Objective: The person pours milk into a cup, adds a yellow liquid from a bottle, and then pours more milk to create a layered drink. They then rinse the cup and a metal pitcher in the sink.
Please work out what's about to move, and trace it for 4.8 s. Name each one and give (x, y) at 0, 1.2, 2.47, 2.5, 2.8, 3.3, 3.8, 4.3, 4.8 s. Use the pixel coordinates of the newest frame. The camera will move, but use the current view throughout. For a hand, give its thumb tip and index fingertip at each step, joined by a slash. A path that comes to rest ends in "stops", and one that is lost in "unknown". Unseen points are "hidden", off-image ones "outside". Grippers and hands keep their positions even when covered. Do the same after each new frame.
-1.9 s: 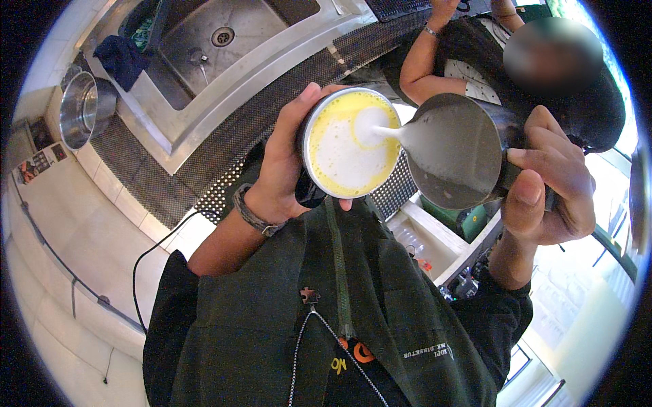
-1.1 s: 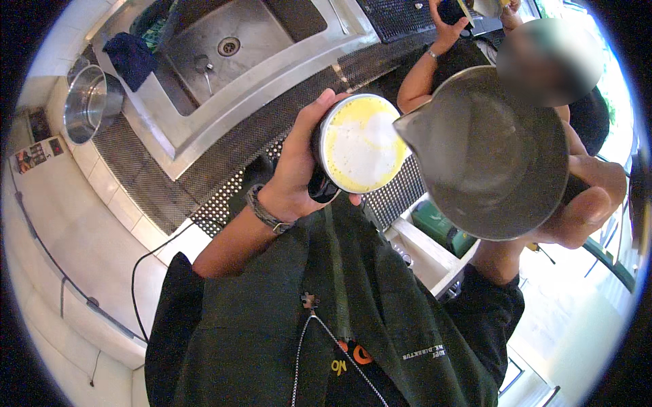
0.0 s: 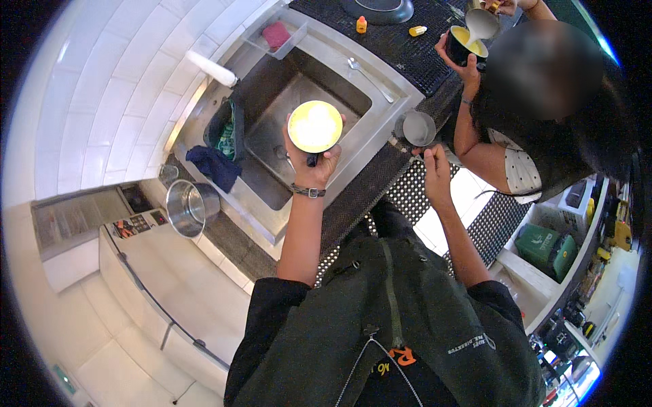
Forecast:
small dark cup with white interior: (315, 127) (329, 103) (306, 116) (306, 117) (286, 124) (269, 119) (267, 138) (276, 131) (294, 143)
dark metal milk pitcher: (416, 128) (427, 120) stops
left hand: (285, 122)/(322, 107) (305, 96)/(343, 87) (286, 111)/(313, 99) (284, 111)/(309, 100) (265, 122)/(281, 114) (270, 106)/(257, 110) (248, 137)/(260, 131) (250, 136)/(270, 122) (277, 140)/(292, 132)
right hand: (428, 151)/(425, 159) (428, 146)/(430, 147) (425, 152)/(442, 134) (425, 152)/(441, 134) (425, 152)/(440, 134) (423, 149)/(439, 133) (416, 155)/(437, 138) (419, 150)/(432, 138) (420, 143)/(416, 145)

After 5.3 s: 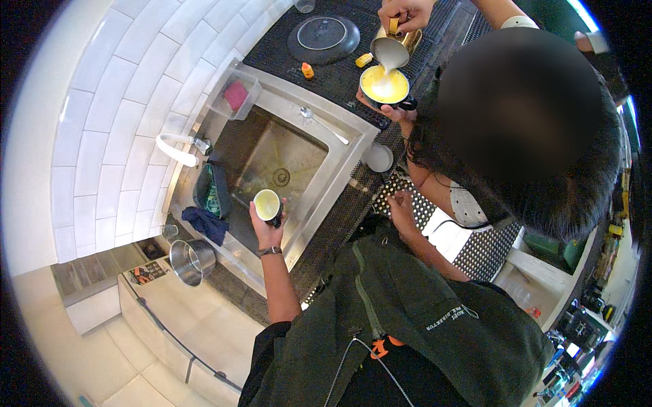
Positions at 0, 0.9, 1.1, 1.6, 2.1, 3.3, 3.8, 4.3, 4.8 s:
small dark cup with white interior: (267, 206) (265, 212) (265, 212) (268, 214) (280, 215) (231, 164) (242, 163) (260, 164) (270, 164)
left hand: (251, 202)/(266, 194) (249, 210)/(262, 204) (251, 210)/(263, 202) (252, 215)/(265, 204) (262, 209)/(276, 203) (218, 136)/(218, 139) (219, 141)/(214, 144) (260, 185)/(254, 183) (260, 158)/(255, 160)
right hand: (386, 195)/(390, 196) (375, 205)/(375, 209) (374, 204)/(375, 208) (368, 206)/(369, 208) (293, 232)/(283, 194) (227, 176)/(234, 149) (237, 175)/(245, 149) (257, 176)/(263, 152) (261, 157)/(264, 172)

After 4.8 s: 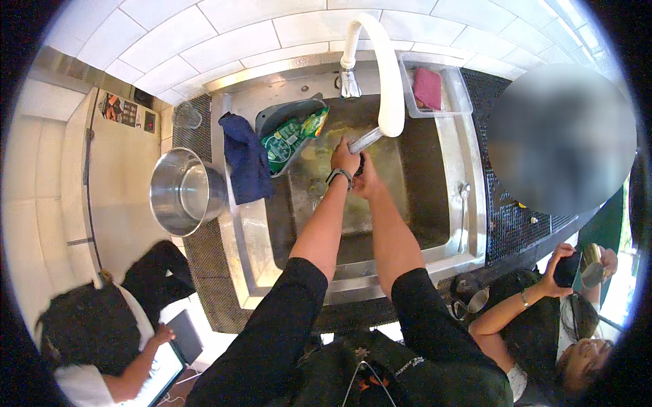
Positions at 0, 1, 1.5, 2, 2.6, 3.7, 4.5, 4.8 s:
small dark cup with white interior: (359, 163) (347, 146) (352, 144) (348, 139) (350, 145) (430, 186) (461, 142) (466, 143)
left hand: (356, 148)/(347, 141) (323, 147)/(335, 151) (319, 136)/(324, 142) (318, 131)/(327, 142) (319, 135)/(329, 139) (400, 164)/(393, 170) (437, 136)/(428, 142) (405, 166)/(398, 173)
right hand: (361, 149)/(342, 161) (343, 162)/(343, 156) (340, 160)/(341, 153) (331, 155)/(334, 146) (338, 156)/(340, 149) (430, 289)/(421, 292) (433, 304)/(424, 306) (432, 300)/(423, 302)

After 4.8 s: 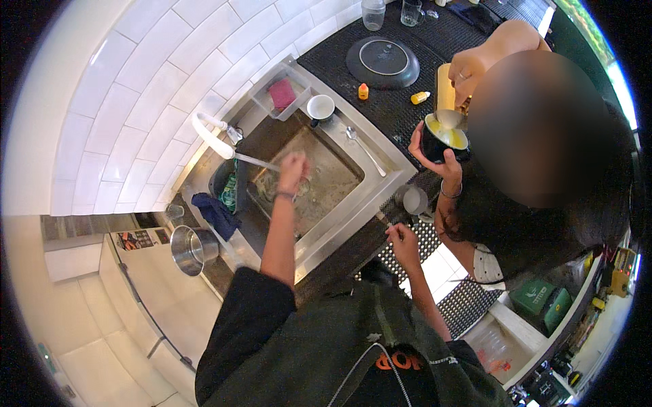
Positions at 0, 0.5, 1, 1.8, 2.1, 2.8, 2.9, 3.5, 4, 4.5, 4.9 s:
left hand: (303, 154)/(305, 161) (234, 134)/(236, 137) (238, 134)/(233, 141) (281, 212)/(275, 209) (352, 186)/(346, 181) (294, 213)/(296, 209) (287, 219)/(288, 214) (282, 229)/(284, 221) (316, 236)/(315, 230) (286, 261)/(286, 254) (282, 265)/(280, 258)
right hand: (392, 228)/(389, 234) (392, 240)/(389, 246) (388, 238)/(385, 241) (400, 235)/(395, 239) (406, 232)/(403, 235) (408, 231)/(407, 234) (407, 230)/(407, 232) (405, 232)/(405, 233) (406, 241)/(403, 243) (389, 231)/(387, 234) (380, 235)/(379, 238)

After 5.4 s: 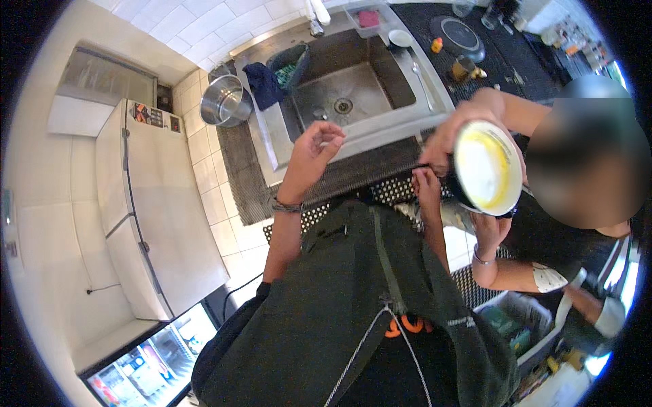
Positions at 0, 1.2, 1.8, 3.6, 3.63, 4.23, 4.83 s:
left hand: (340, 139)/(339, 131) (276, 290)/(276, 288) (268, 303)/(267, 301) (275, 381)/(264, 382) (293, 357)/(273, 343) (305, 308)/(304, 304) (354, 267)/(350, 267)
right hand: (426, 170)/(421, 170) (358, 299)/(360, 298) (353, 347)/(355, 348) (348, 378)/(358, 372) (357, 360)/(364, 351) (358, 336)/(358, 333) (410, 311)/(407, 312)

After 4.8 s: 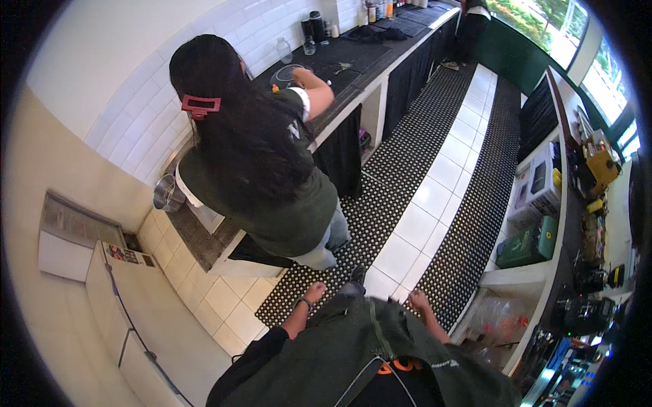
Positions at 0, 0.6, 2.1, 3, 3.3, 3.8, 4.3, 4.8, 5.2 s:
dark metal milk pitcher: hidden hidden (280, 108) (249, 136) (237, 161) (228, 159) stops
left hand: (323, 286)/(322, 290) (322, 287)/(326, 289) (380, 203)/(380, 207) (413, 190)/(415, 194) (429, 195)/(429, 193) (443, 185)/(444, 187) (435, 191)/(435, 191) stops
right hand: (409, 292)/(408, 296) (353, 153)/(352, 150) (292, 123)/(277, 114) (259, 147)/(252, 146) (241, 169)/(235, 158) (233, 171)/(229, 157) stops

